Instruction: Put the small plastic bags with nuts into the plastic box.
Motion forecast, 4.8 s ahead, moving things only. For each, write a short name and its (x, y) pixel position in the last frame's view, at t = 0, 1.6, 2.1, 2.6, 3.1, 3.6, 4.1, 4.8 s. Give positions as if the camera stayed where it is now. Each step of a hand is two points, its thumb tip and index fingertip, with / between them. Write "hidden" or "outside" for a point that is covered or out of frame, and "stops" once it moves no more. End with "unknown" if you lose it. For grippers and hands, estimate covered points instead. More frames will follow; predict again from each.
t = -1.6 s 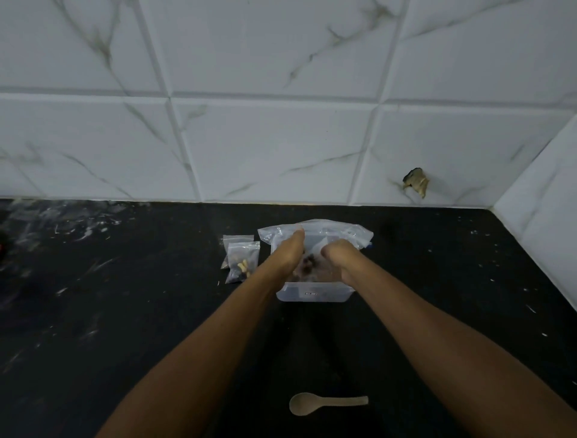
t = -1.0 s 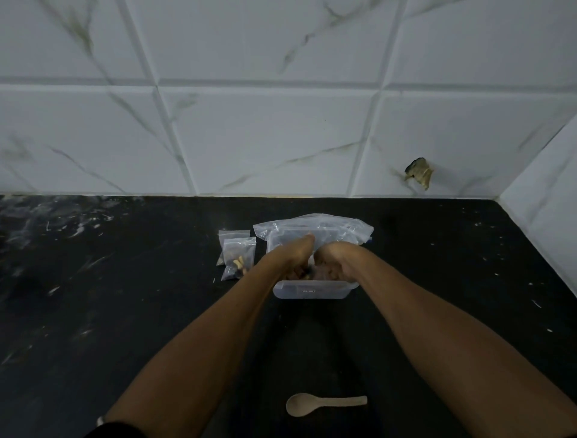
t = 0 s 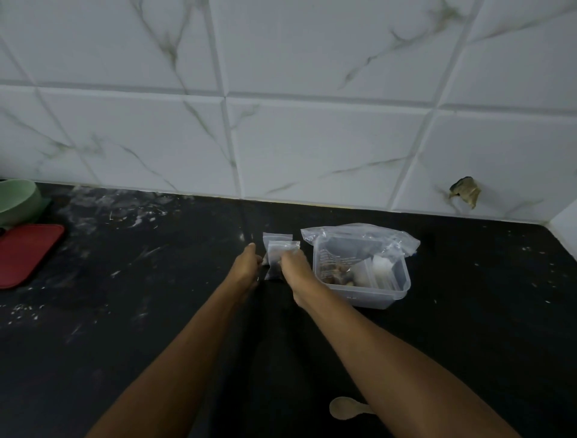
small zip bag of pale nuts: (280, 258) (354, 263) (351, 270) (347, 273) hidden hidden hidden hidden
small zip bag of mixed nuts: (274, 242) (274, 242) (274, 242) (274, 242) (274, 242) (274, 247) (260, 241) (352, 238)
left hand: (254, 245)/(267, 262) (344, 234)/(359, 262) (352, 241)/(348, 258) (347, 239)/(351, 254) (257, 216)/(274, 233) (262, 231)/(266, 245) (250, 235)/(268, 241) (343, 213)/(350, 224)
right hand: (275, 261)/(271, 261) (347, 255)/(345, 261) (353, 267)/(350, 274) (353, 262)/(357, 267) (301, 212)/(291, 222) (289, 233)/(284, 241) (255, 229)/(262, 240) (341, 233)/(334, 235)

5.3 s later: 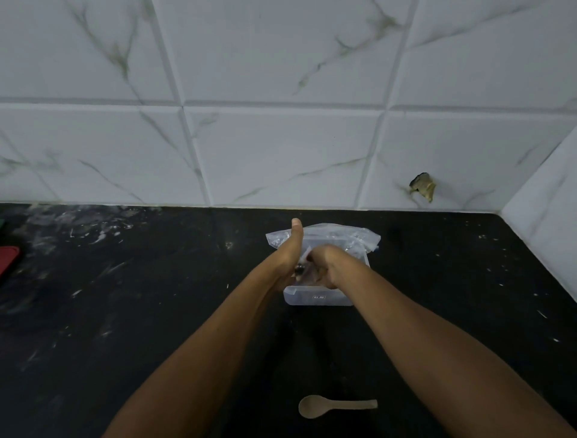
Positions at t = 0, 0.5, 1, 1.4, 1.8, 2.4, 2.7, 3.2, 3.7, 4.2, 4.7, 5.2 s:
small zip bag of mixed nuts: (305, 266) (302, 272) (292, 216) stops
clear plastic box: (324, 275) (324, 275) (324, 275) (324, 275) (324, 271) (314, 220) stops
large clear plastic bag: (324, 235) (324, 235) (324, 235) (324, 235) (324, 233) (315, 191) stops
wooden spoon: (332, 406) (332, 406) (332, 406) (332, 406) (332, 406) (332, 406) (332, 406) (332, 406) (332, 406) (334, 405) (326, 342) (317, 260)
left hand: (301, 220)/(308, 250) (304, 215)/(297, 250) (256, 228)/(268, 239) (268, 254)/(295, 268) (276, 258)/(297, 264) (270, 203)/(295, 214) (268, 199)/(293, 211) (256, 217)/(267, 232) (257, 317)/(285, 327) (260, 343)/(294, 351) (261, 309)/(291, 315) (259, 250)/(282, 258)
right hand: (303, 262)/(298, 272) (302, 257)/(298, 268) (380, 242)/(371, 245) (382, 261)/(369, 270) (376, 264)/(359, 274) (358, 205)/(344, 216) (353, 200)/(342, 213) (361, 224)/(358, 231) (343, 346)/(337, 329) (336, 406)/(327, 381) (330, 344)/(323, 334) (320, 263)/(319, 260)

